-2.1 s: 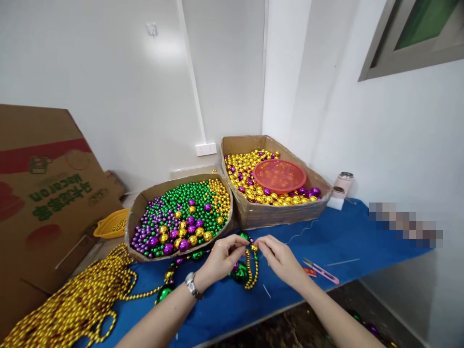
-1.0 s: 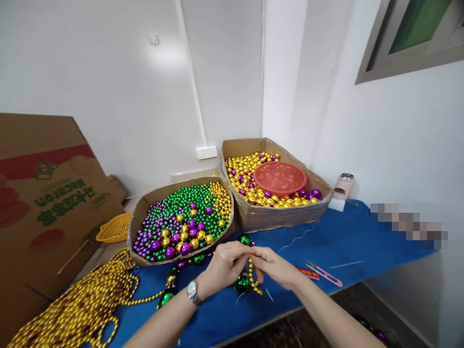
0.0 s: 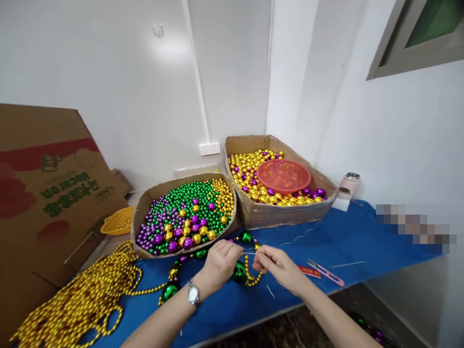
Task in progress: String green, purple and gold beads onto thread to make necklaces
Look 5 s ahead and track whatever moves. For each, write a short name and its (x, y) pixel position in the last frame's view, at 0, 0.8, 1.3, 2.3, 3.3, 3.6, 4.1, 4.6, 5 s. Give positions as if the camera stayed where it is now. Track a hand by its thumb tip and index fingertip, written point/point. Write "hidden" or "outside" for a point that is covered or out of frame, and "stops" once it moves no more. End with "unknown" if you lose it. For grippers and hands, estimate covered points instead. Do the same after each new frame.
green, purple and gold bead necklace: (240, 271) (246, 269) (235, 251) (227, 252) (244, 288) (244, 266) (245, 260) (240, 255) (241, 283)
left hand: (241, 254)/(245, 254) (234, 242)/(234, 253) (239, 211)/(237, 219) (214, 164)/(210, 178) (251, 223)/(250, 232) (248, 217)/(245, 227) (254, 232)/(248, 241) (238, 218)/(236, 227) (238, 240)/(236, 249)
right hand: (258, 254)/(259, 263) (282, 232)/(274, 237) (252, 225)/(258, 233) (252, 178)/(265, 184) (253, 251)/(254, 272) (262, 252)/(261, 264) (263, 232)/(260, 235) (237, 293)/(223, 276) (239, 255)/(239, 254)

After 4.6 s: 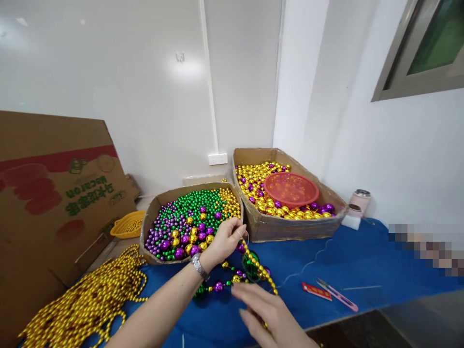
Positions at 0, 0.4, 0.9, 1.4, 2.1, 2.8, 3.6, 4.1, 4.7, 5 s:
green, purple and gold bead necklace: (249, 265) (250, 294) (250, 282) (248, 287) (249, 286) (252, 285) (252, 284) (253, 284) (253, 282) (252, 278)
left hand: (248, 227)/(245, 236) (247, 249)/(245, 259) (249, 261)/(243, 271) (246, 260)/(242, 270) (244, 256)/(241, 268) (248, 262)/(250, 265) (250, 259)/(258, 258) (254, 261)/(255, 257) (233, 242)/(236, 253) (223, 235)/(225, 245)
right hand: (246, 303)/(232, 284) (247, 265)/(248, 264) (260, 229)/(261, 236) (252, 273)/(247, 278) (259, 256)/(260, 265) (252, 254)/(257, 262) (251, 255)/(256, 264) (250, 252)/(256, 261) (261, 246)/(267, 253) (284, 241)/(284, 247)

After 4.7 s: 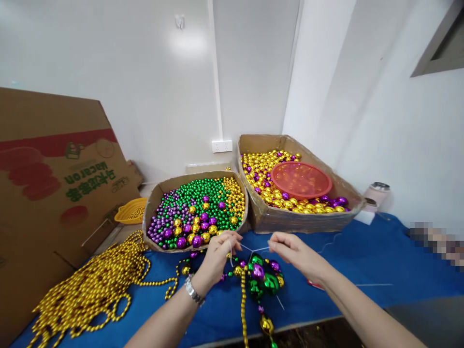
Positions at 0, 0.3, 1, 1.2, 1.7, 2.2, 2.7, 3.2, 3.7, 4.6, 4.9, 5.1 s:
green, purple and gold bead necklace: (257, 280) (257, 277) (259, 276) (263, 277) (262, 276) (258, 281) (259, 281) (263, 278) (266, 282) (269, 288) (278, 287) (273, 284)
left hand: (237, 236)/(239, 249) (226, 229)/(228, 240) (233, 227)/(244, 240) (256, 238)/(262, 248) (257, 240)/(256, 247) (259, 239)/(257, 246) (257, 240)/(255, 248) (241, 238)/(239, 245) (242, 243)/(238, 251) (276, 273)/(273, 259) (271, 270)/(271, 255) (266, 262)/(266, 254)
right hand: (268, 243)/(274, 251) (294, 239)/(294, 245) (281, 245)/(278, 251) (272, 235)/(267, 238) (268, 247)/(265, 243) (258, 259)/(255, 255) (261, 257)/(261, 266) (302, 245)/(297, 252) (288, 251)/(292, 265) (257, 231)/(258, 239) (269, 213)/(269, 222) (283, 221)/(280, 227)

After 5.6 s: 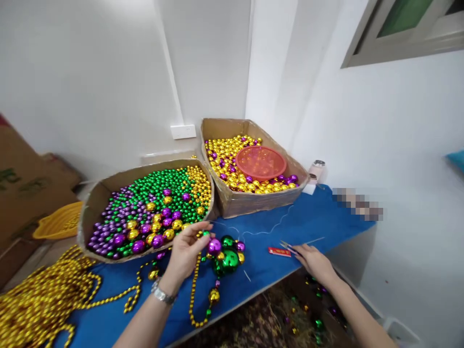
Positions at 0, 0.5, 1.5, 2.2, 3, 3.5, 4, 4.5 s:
green, purple and gold bead necklace: (221, 261) (225, 273) (222, 271) (227, 278) (227, 282) (227, 281) (217, 262) (194, 265)
pink thread snips: (291, 249) (260, 255) (285, 235) (296, 246) stops
red lighter: (279, 252) (279, 252) (279, 252) (251, 253) (223, 256) (225, 258) (232, 313) hidden
left hand: (209, 235)/(207, 223) (224, 257)/(224, 236) (221, 256)/(219, 229) (229, 268)/(226, 228) (230, 273)/(229, 231) (231, 271)/(229, 231) (228, 211)/(220, 189) (186, 158)/(176, 142)
right hand: (297, 251)/(292, 249) (258, 248)/(249, 246) (284, 233)/(281, 230) (254, 251)/(252, 247) (232, 248)/(237, 256) (233, 251)/(238, 252) (230, 275)/(228, 264) (254, 203)/(257, 202)

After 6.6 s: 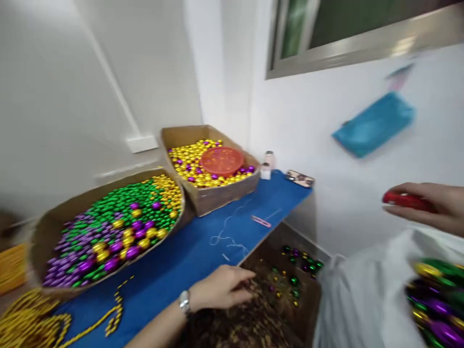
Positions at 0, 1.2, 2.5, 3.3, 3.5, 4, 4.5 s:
red lighter: (407, 201) (230, 228) (233, 231) stops
long strand of small gold beads: (29, 324) outside outside outside outside outside outside
thin white thread: (225, 232) (225, 232) (220, 220) (218, 222) (218, 222) stops
left hand: (252, 300)/(262, 279) (148, 272)/(154, 271) (179, 255)/(181, 260) (174, 256)/(174, 265) (174, 256)/(175, 264) (175, 261)/(179, 266) (174, 262)/(177, 269)
right hand: (306, 205)/(311, 210) (236, 238)/(234, 239) (182, 250)/(182, 252) (186, 264)/(174, 255) (186, 262)/(178, 261) (182, 262)/(179, 268) (183, 267)/(180, 271)

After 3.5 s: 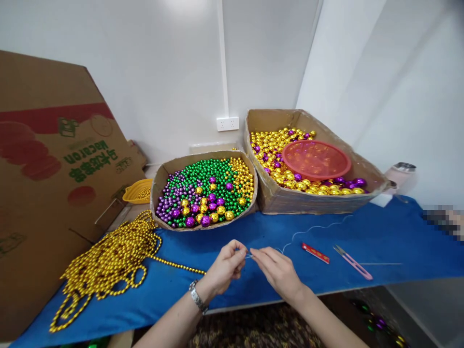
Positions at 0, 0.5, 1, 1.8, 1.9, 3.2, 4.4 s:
long strand of small gold beads: (111, 258) (108, 258) (99, 264) (99, 263) (99, 263) (89, 268) (117, 257)
thin white thread: (297, 233) (296, 233) (294, 235) (293, 234) (294, 234) (285, 245) (299, 232)
left hand: (247, 248)/(244, 253) (246, 251)/(246, 256) (245, 252)/(244, 259) (244, 253)/(244, 261) (243, 253)/(246, 261) (229, 257)/(234, 243) (255, 251)/(254, 258)
right hand: (256, 259)/(247, 252) (254, 258)/(248, 261) (251, 261)/(246, 261) (250, 259)/(244, 253) (248, 257)/(244, 251) (239, 249)/(226, 243) (270, 235)/(266, 223)

